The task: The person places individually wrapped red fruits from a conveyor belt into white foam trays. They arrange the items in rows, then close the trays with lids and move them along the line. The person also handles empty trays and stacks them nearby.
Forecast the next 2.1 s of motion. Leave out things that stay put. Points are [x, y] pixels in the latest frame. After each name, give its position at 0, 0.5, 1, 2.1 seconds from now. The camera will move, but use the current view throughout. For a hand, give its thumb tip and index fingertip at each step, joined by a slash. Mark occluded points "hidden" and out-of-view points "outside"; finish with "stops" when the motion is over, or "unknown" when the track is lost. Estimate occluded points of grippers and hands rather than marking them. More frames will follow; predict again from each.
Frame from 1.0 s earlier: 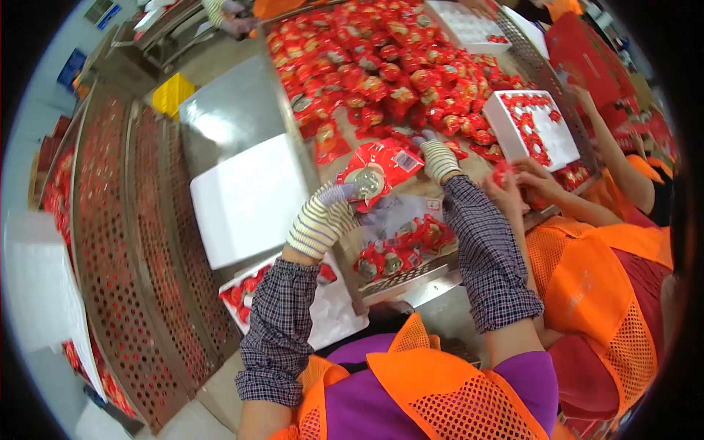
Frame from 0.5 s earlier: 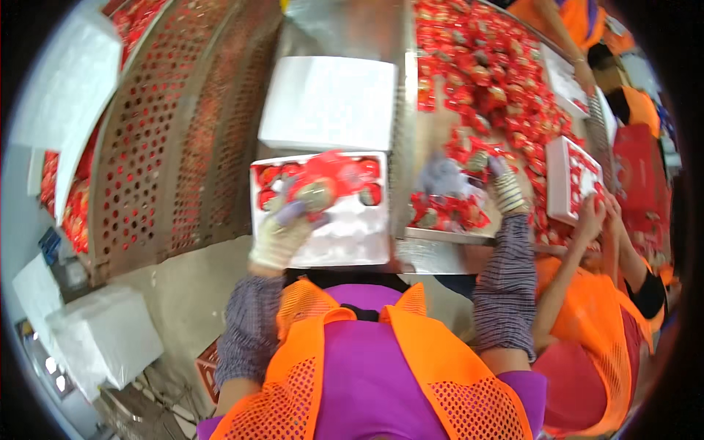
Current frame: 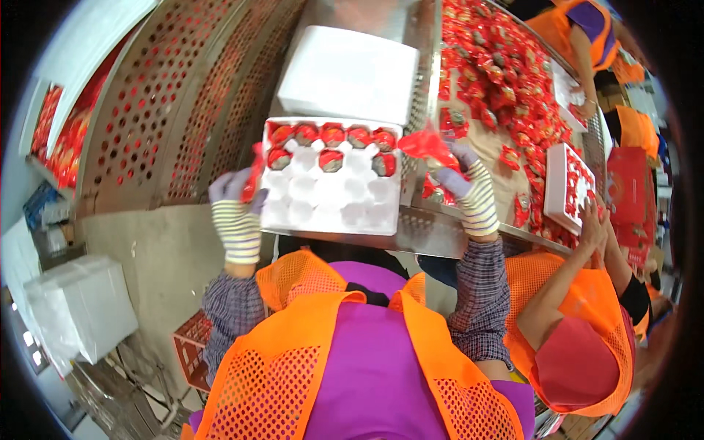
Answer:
red wrapped fruit: [254, 176] [277, 175] [291, 191] [286, 183]
red wrapped fruit: [429, 148] [354, 157] [353, 158] [351, 165]
left hand: [258, 191]/[246, 172] [280, 189]/[268, 174] [291, 189]/[289, 176] [279, 181]/[273, 172]
right hand: [443, 171]/[442, 148] [367, 166]/[368, 153] [361, 156]/[366, 150] [354, 154]/[353, 148]

